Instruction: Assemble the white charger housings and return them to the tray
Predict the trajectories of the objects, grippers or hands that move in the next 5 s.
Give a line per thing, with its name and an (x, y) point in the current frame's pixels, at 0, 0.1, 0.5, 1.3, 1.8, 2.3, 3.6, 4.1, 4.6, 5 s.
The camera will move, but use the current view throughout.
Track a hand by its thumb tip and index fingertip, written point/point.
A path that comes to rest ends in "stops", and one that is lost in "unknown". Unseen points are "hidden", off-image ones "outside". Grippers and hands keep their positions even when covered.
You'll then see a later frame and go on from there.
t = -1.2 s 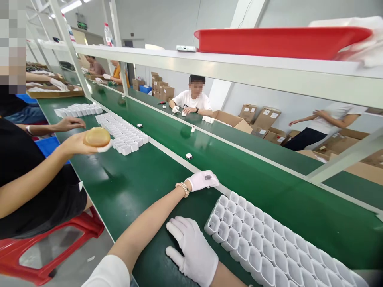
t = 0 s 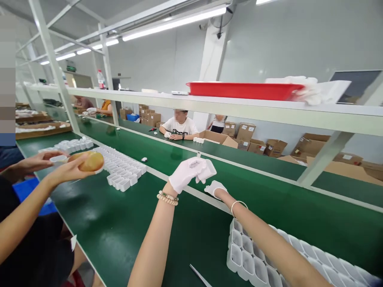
white charger housing: (207, 170) hidden hidden (370, 230) (372, 229) outside (260, 207) (269, 211) stops
small circuit board with white pad: (207, 190) (212, 188) (305, 227) (346, 243) (336, 241) (327, 236) hidden hidden hidden hidden
small circuit board with white pad: (144, 159) (144, 159) (144, 159) (144, 159) (144, 159) (144, 159) (144, 159) (144, 159) (206, 179) (320, 212)
left hand: (210, 165)/(208, 168) (215, 168)/(217, 171) (269, 190)/(266, 204) (269, 197)/(270, 215) (271, 196)/(270, 214) (268, 199)/(276, 220) (238, 226)/(233, 220) unknown
right hand: (202, 188)/(204, 187) (206, 188)/(207, 187) (277, 237)/(270, 207) (299, 245)/(298, 229) (290, 249)/(283, 229) (282, 244)/(291, 221) (248, 197)/(250, 194) (200, 181)/(201, 178) (202, 179)/(203, 177) (258, 220)/(255, 204)

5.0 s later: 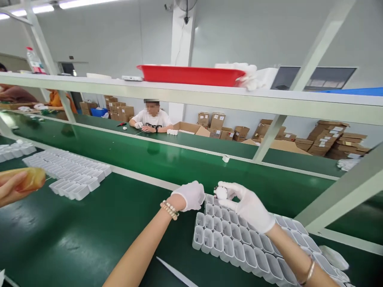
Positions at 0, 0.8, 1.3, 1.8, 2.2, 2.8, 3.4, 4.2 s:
white charger housing: (201, 199) (218, 208) (218, 206) (219, 208) (219, 202) (221, 206) (223, 210) (226, 215)
small circuit board with white pad: (221, 192) (270, 207) (271, 204) (265, 205) (272, 199) (274, 205) (275, 210) (269, 214)
left hand: (204, 208)/(203, 198) (219, 213)/(220, 205) (220, 215)/(219, 207) (213, 212)/(217, 209) (227, 215)/(219, 201) (223, 216)/(223, 204) (225, 216)/(224, 209) (224, 214)/(223, 218)
right hand: (218, 199)/(217, 186) (227, 225)/(224, 207) (228, 222)/(228, 204) (221, 221)/(219, 202) (223, 219)/(227, 204) (232, 220)/(228, 218) (232, 218)/(238, 233) (229, 217)/(221, 228)

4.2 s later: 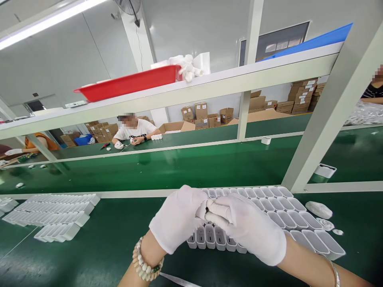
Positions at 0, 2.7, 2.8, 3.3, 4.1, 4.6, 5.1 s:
white charger housing: (203, 210) (189, 179) stops
left hand: (205, 209)/(205, 213) (176, 188)/(172, 180) (169, 187)/(167, 184) (177, 192)/(174, 192) (175, 191)/(173, 198) (195, 208)/(183, 221) (198, 216)/(187, 224)
right hand: (211, 210)/(207, 223) outside outside outside outside outside outside

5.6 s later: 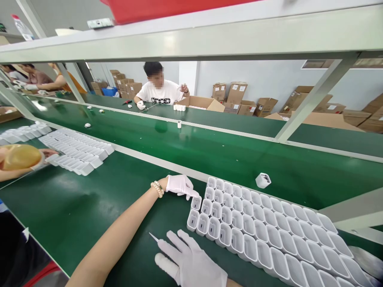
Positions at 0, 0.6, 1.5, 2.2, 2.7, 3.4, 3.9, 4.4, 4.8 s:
left hand: (202, 200)/(187, 202) (202, 195)/(186, 199) (201, 200)/(185, 200) (201, 200)/(185, 201) (200, 198)/(186, 200) (196, 199)/(186, 200) (192, 197)/(185, 197) (194, 193)/(194, 192) (193, 194)/(185, 196)
right hand: (165, 278)/(154, 265) (165, 277)/(153, 264) (162, 282)/(153, 265) (163, 281)/(154, 264) outside/(154, 263) (160, 280)/(154, 264) (160, 277)/(154, 262) stops

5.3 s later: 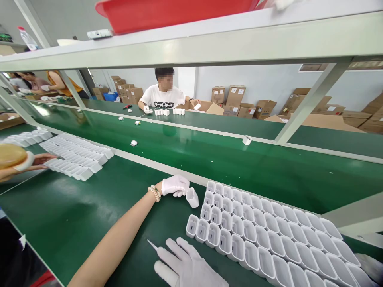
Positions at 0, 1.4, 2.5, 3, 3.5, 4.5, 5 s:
white charger housing: (192, 197) (192, 194) (198, 192) (204, 189) (209, 186) (209, 196) (206, 196)
small circuit board with white pad: (134, 143) (134, 143) (134, 143) (134, 143) (147, 153) (246, 232) (237, 218)
left hand: (194, 192)/(186, 197) (195, 216)/(198, 199) (203, 212)/(207, 194) (208, 188)/(208, 185) (212, 206)/(212, 195) (209, 207)/(223, 181) (202, 205)/(215, 190)
right hand: outside/(155, 270) (160, 285)/(156, 263) outside/(164, 259) (185, 189)/(173, 180) unknown

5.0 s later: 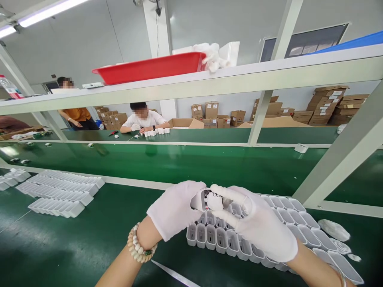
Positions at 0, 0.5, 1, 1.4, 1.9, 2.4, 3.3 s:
white charger housing: (199, 201) (200, 202) (198, 204) (196, 204) (194, 203) (194, 206) (210, 215)
small circuit board with white pad: (214, 201) (212, 203) (211, 205) (209, 204) (206, 204) (204, 206) (219, 218)
left hand: (197, 210)/(205, 194) (199, 209)/(207, 198) (211, 212)/(216, 207) (213, 215)/(219, 202) (209, 215)/(209, 197) (203, 214)/(211, 201) (225, 235)/(226, 211)
right hand: (214, 206)/(206, 194) (215, 209)/(206, 202) (212, 214)/(206, 201) (207, 221)/(209, 200) (203, 230)/(209, 220) (200, 237)/(201, 211) (217, 227)/(217, 203)

